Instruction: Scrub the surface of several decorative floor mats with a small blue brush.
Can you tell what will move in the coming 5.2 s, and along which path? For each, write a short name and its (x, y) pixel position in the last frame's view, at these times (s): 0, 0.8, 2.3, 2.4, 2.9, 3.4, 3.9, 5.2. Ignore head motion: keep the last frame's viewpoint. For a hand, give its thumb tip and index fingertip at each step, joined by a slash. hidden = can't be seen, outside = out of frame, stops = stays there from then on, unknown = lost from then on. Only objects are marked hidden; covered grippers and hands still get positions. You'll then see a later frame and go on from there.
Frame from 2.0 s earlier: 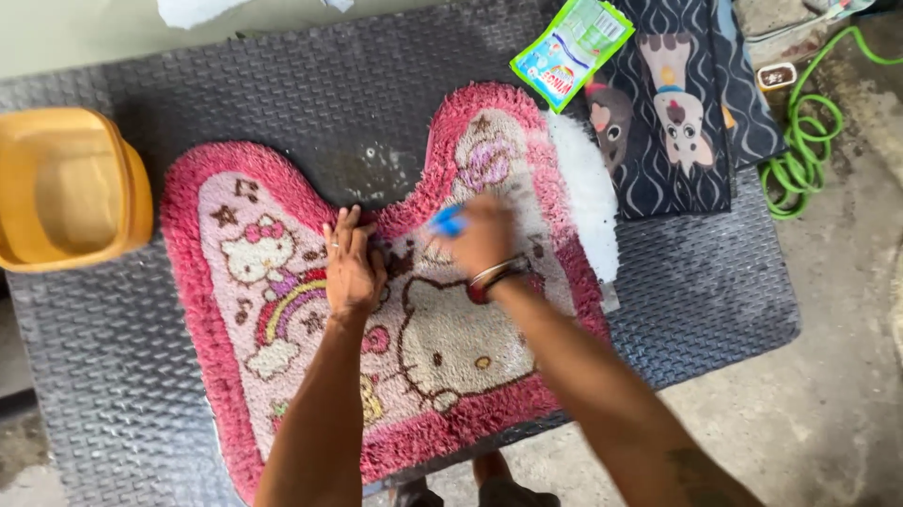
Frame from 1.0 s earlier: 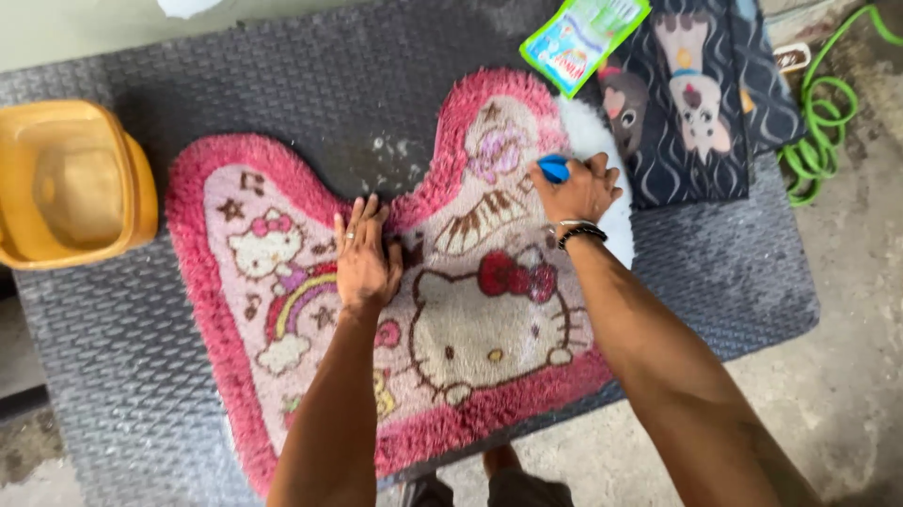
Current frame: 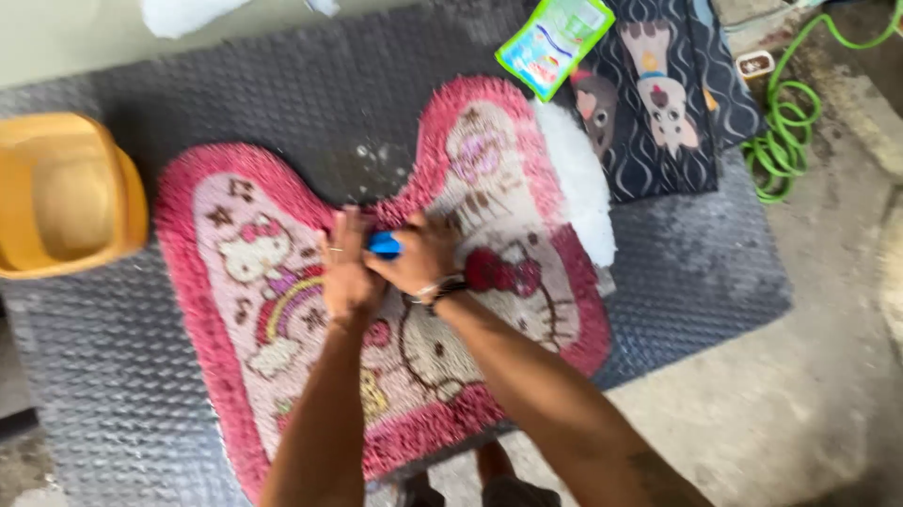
small blue scrub brush: (385, 245) (378, 251) (384, 264) (396, 264) (445, 220) (538, 184) (405, 258) (429, 229)
left hand: (369, 254)/(371, 213) (365, 251)/(363, 216) (373, 267)/(361, 230) (373, 264)/(361, 229) (370, 261)/(357, 227) (369, 261)/(354, 225) (372, 265)/(356, 228) (363, 253)/(355, 221)
right hand: (381, 254)/(404, 243) (374, 263)/(397, 254) (379, 279)/(404, 267) (389, 278)/(414, 264) (435, 225)/(448, 220) (512, 194)/(540, 188) (395, 275)/(417, 262) (413, 237)/(430, 231)

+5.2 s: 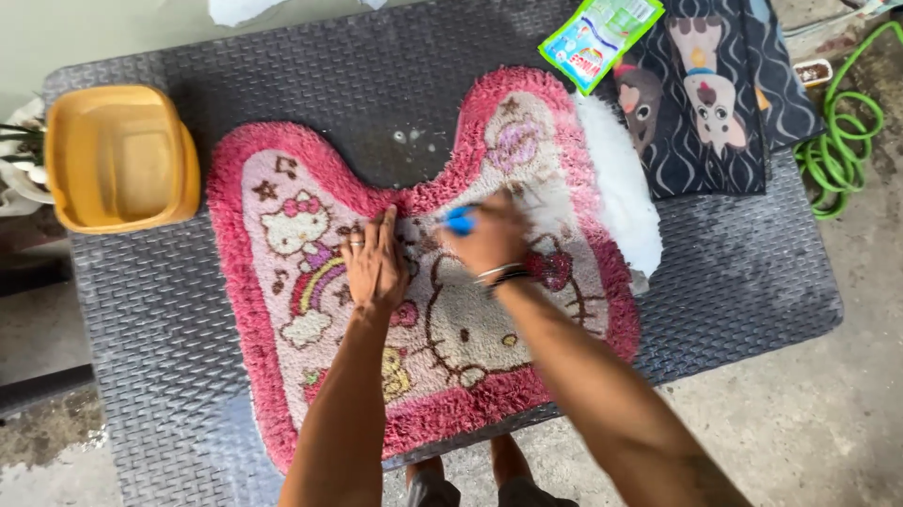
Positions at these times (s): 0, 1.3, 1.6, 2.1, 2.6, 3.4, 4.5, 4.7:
small blue scrub brush: (460, 220) (572, 168) (457, 208) (545, 182) (437, 229) (485, 216) (482, 219) (429, 248)
left hand: (394, 239)/(388, 208) (416, 238)/(384, 199) (412, 237)/(381, 200) (407, 235)/(387, 199) (404, 241)/(380, 208) (434, 259)/(392, 212) (421, 250)/(389, 215) (419, 254)/(387, 216)
right hand: (444, 227)/(462, 222) (528, 183)/(551, 173) (442, 217)/(467, 211) (522, 196)/(551, 190) (423, 245)/(446, 229) (471, 232)/(490, 218) (473, 222)/(487, 215) (422, 256)/(442, 247)

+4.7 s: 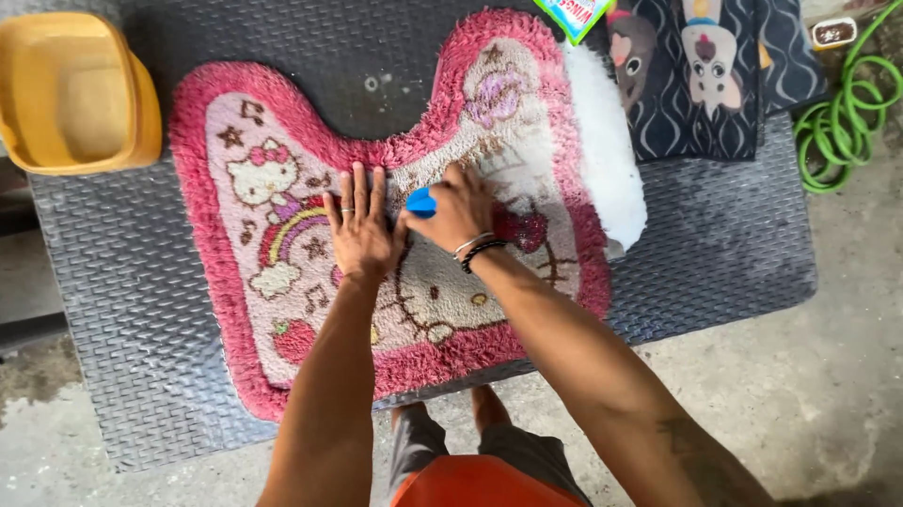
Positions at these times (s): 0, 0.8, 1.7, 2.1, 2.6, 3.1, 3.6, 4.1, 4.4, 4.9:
small blue scrub brush: (422, 203) (453, 205) (559, 155) (426, 187) (544, 166) (486, 179) (407, 204) (544, 180) (397, 213) (498, 194)
left hand: (411, 209)/(380, 166) (409, 198)/(385, 158) (416, 207)/(386, 167) (396, 206)/(384, 170) (404, 207)/(377, 168) (401, 205)/(380, 168) (383, 210)/(372, 168) (398, 212)/(379, 174) (389, 219)/(378, 181) (395, 220)/(385, 184)
right hand: (414, 211)/(436, 203) (438, 217)/(459, 201) (526, 169)/(542, 160) (408, 195)/(431, 188) (519, 176)/(549, 169) (464, 195)/(485, 188) (404, 218)/(426, 213) (522, 186)/(550, 183) (384, 219)/(410, 216) (483, 205)/(518, 195)

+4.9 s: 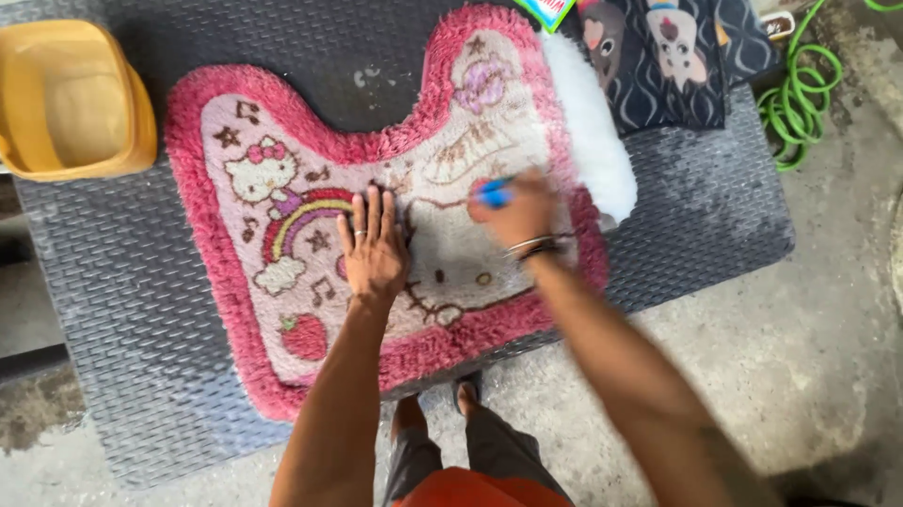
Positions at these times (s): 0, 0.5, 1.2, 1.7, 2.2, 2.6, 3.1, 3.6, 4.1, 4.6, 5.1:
small blue scrub brush: (494, 193) (552, 186) (525, 192) (416, 220) (537, 166) (440, 189) (480, 174) (565, 180) (526, 196) (411, 255) (542, 201)
left hand: (400, 226)/(387, 194) (406, 237)/(394, 207) (409, 241)/(394, 209) (397, 234)/(388, 203) (389, 224)/(385, 208) (394, 216)/(376, 182) (396, 214)/(375, 182) (391, 214)/(374, 185) (430, 273)/(412, 229) (428, 305)/(363, 227) (412, 264)/(362, 223)
right hand: (480, 204)/(511, 193) (517, 201)/(538, 201) (502, 212)/(518, 206) (405, 228)/(429, 217) (512, 175)/(537, 174) (421, 204)/(444, 192) (467, 173)/(478, 171) (539, 188)/(565, 188) (504, 218)/(518, 212) (404, 263)/(427, 252) (514, 210)/(541, 205)

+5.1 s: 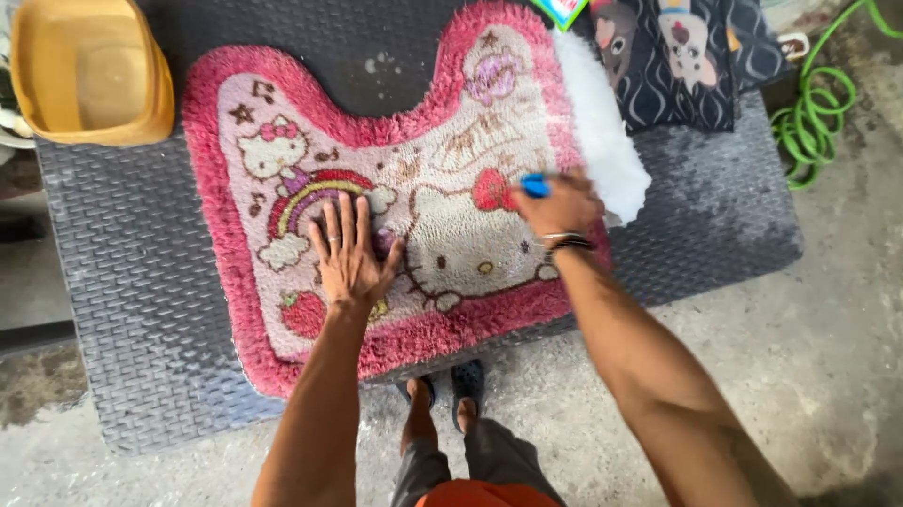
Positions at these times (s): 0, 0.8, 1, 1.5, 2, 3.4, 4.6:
small blue scrub brush: (535, 186) (488, 195) (409, 240) (511, 189) (510, 170) (425, 211) (509, 218)
left hand: (401, 237)/(354, 193) (391, 234)/(357, 197) (388, 231)/(359, 196) (391, 229)/(359, 197) (367, 209)/(361, 180) (373, 193)/(366, 163) (394, 234)/(379, 203)
right hand: (506, 193)/(533, 190) (469, 206)/(496, 202) (396, 250)/(421, 239) (492, 197)/(512, 192) (483, 189)/(499, 184) (417, 221)/(442, 205) (488, 226)/(509, 221)

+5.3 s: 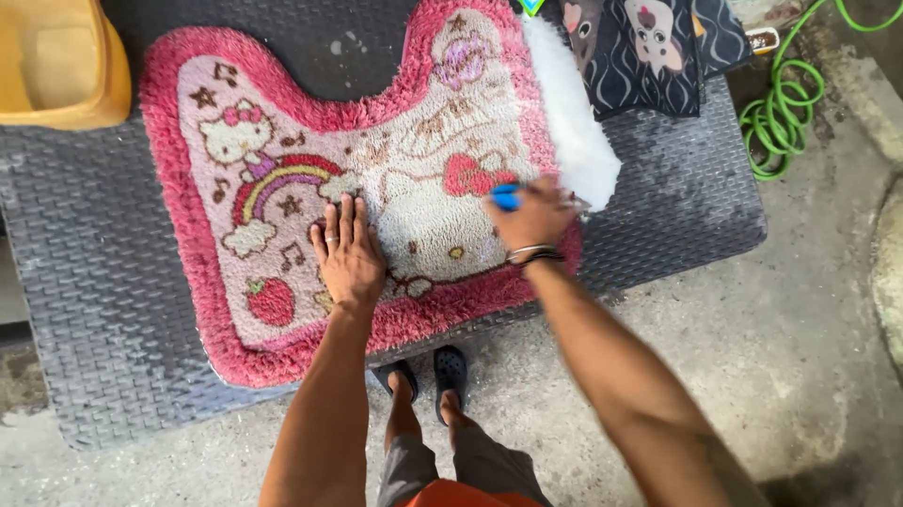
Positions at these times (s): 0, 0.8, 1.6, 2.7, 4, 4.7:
small blue scrub brush: (505, 197) (458, 197) (430, 220) (494, 212) (381, 227) (462, 218)
left hand: (371, 229)/(357, 199) (361, 230)/(347, 196) (365, 233)/(352, 198) (362, 230)/(348, 198) (361, 234)/(350, 203) (384, 239)/(374, 207)
right hand: (481, 205)/(509, 201) (443, 202)/(464, 202) (415, 220)/(436, 218) (469, 227)/(480, 223) (375, 231)/(395, 226) (446, 218)/(468, 214)

